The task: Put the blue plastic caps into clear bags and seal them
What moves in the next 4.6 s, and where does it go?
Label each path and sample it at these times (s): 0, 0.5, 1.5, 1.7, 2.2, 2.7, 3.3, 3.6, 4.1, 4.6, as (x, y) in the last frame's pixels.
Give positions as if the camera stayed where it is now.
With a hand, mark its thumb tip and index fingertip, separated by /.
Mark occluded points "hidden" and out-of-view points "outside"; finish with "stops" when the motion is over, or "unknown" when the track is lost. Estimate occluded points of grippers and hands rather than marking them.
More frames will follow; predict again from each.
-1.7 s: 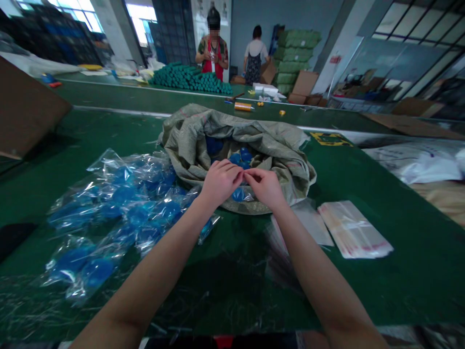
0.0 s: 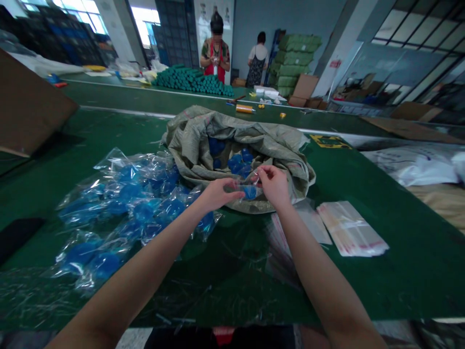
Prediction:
left hand: (243, 195)/(240, 188) (243, 189)/(241, 194) (238, 192)/(239, 188) (238, 193)/(240, 192) (236, 194)/(241, 195) (234, 196)/(242, 198) (232, 196)/(242, 198) (230, 196)/(241, 197) (231, 195)/(237, 181) (243, 200)/(238, 206)
right hand: (257, 169)/(257, 171) (257, 187)/(257, 184) (259, 192)/(258, 191) (260, 194)/(258, 192) (260, 195)/(257, 195) (260, 195)/(257, 196) (261, 195)/(256, 195) (257, 198)/(256, 194) stops

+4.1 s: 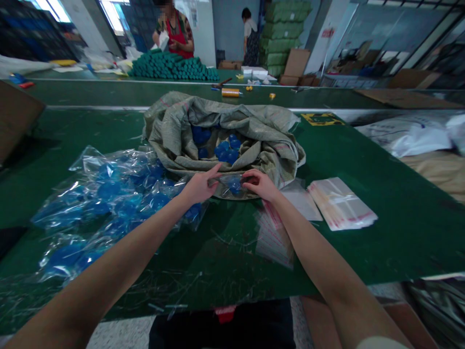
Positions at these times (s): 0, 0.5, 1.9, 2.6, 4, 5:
clear self-seal plastic bag: hidden hidden hidden hidden (278, 208) (284, 192)
left hand: (217, 183)/(222, 167) (229, 186)/(225, 193) (227, 187)/(222, 193) (226, 180)/(219, 181) (212, 162)/(206, 165) (222, 213)/(238, 203)
right hand: (243, 185)/(242, 179) (245, 185)/(242, 178) (248, 181)/(243, 175) (247, 178)/(250, 177) (251, 169)/(252, 171) (286, 173)/(283, 181)

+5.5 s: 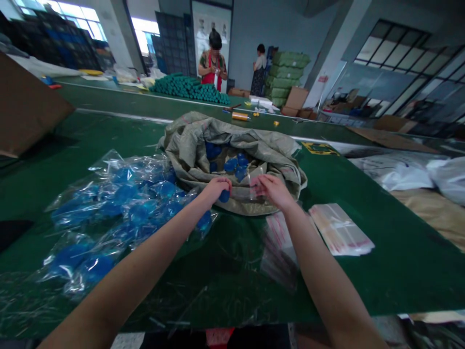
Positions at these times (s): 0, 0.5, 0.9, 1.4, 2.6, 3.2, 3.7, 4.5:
round blue plastic cap: (224, 195) (236, 177) (241, 176) (238, 180) (259, 224) (259, 224) (259, 224) (256, 228)
clear self-seal plastic bag: (256, 182) (249, 182) (249, 180) (246, 185) (247, 179) (247, 167) (246, 168) (243, 171)
left hand: (232, 187)/(233, 189) (245, 180)/(242, 182) (251, 181)/(246, 180) (245, 174)/(245, 178) (240, 175)/(240, 178) (237, 175)/(235, 176) (236, 172)/(234, 174) (239, 175)/(238, 177)
right hand: (256, 176)/(253, 182) (250, 174)/(249, 176) (250, 170)/(247, 177) (246, 175)/(244, 177) (245, 177)/(256, 170) (252, 175)/(251, 178) (251, 176)/(250, 178) (257, 239)/(250, 224)

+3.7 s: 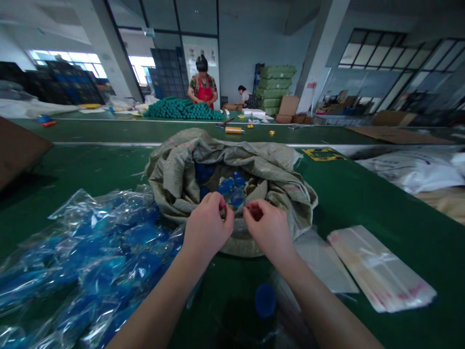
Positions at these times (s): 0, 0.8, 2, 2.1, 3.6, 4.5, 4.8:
round blue plastic cap: (265, 300) (259, 307) (244, 215) (244, 216) (221, 214) (228, 222) (225, 223)
clear self-seal plastic bag: (237, 204) (235, 204) (237, 210) (237, 211) (227, 203) (230, 210) (228, 210)
left hand: (225, 208)/(223, 212) (231, 209)/(229, 213) (236, 210)/(236, 216) (236, 210)/(236, 215) (216, 201)/(218, 208) (229, 205)/(229, 213) (217, 200)/(222, 201)
right hand: (246, 210)/(245, 212) (263, 309)/(251, 282) (242, 218)/(244, 205) (242, 218)/(244, 205) (234, 194)/(230, 184) (237, 193)/(229, 182) (235, 198)/(224, 187)

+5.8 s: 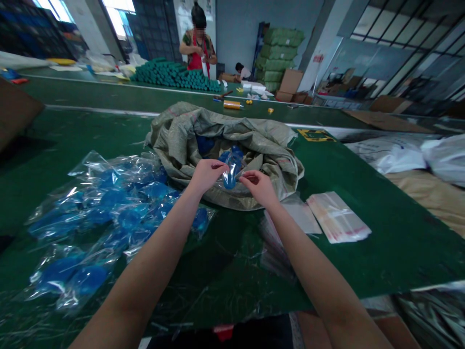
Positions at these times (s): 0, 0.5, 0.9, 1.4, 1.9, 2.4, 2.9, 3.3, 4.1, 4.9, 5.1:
round blue plastic cap: (230, 180) (230, 179) (243, 183) (242, 186) (233, 186) (238, 186) stops
clear self-seal plastic bag: (231, 174) (231, 172) (240, 177) (242, 180) (234, 179) (240, 179) (241, 184) stops
left hand: (229, 167)/(229, 169) (230, 165)/(230, 167) (235, 166)/(235, 167) (234, 169)/(234, 173) (228, 172)/(229, 177) (239, 163)/(241, 163) (248, 170)/(249, 170) (246, 169)/(247, 171) stops
right hand: (240, 179)/(242, 178) (244, 176)/(244, 176) (251, 172)/(250, 175) (253, 176)/(255, 177) (247, 172)/(249, 174) (248, 168)/(247, 169) (249, 171)/(247, 169) (247, 171)/(253, 166) stops

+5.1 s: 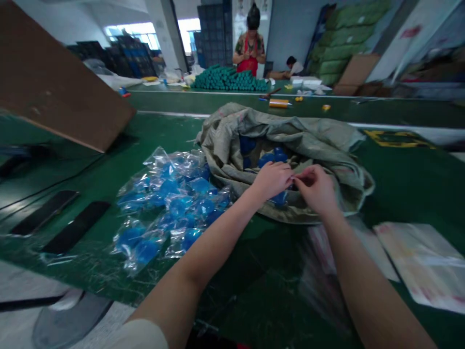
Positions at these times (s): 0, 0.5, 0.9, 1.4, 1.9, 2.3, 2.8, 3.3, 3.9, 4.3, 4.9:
left hand: (293, 179)/(290, 180) (292, 177)/(292, 181) (292, 177)/(292, 180) (292, 174)/(296, 169) (289, 174)/(292, 171) (292, 176)/(291, 176) stops
right hand: (293, 180)/(304, 176) (296, 179)/(306, 177) (296, 179)/(307, 176) (297, 181)/(307, 176) (294, 181)/(293, 178) (294, 180)/(290, 180) stops

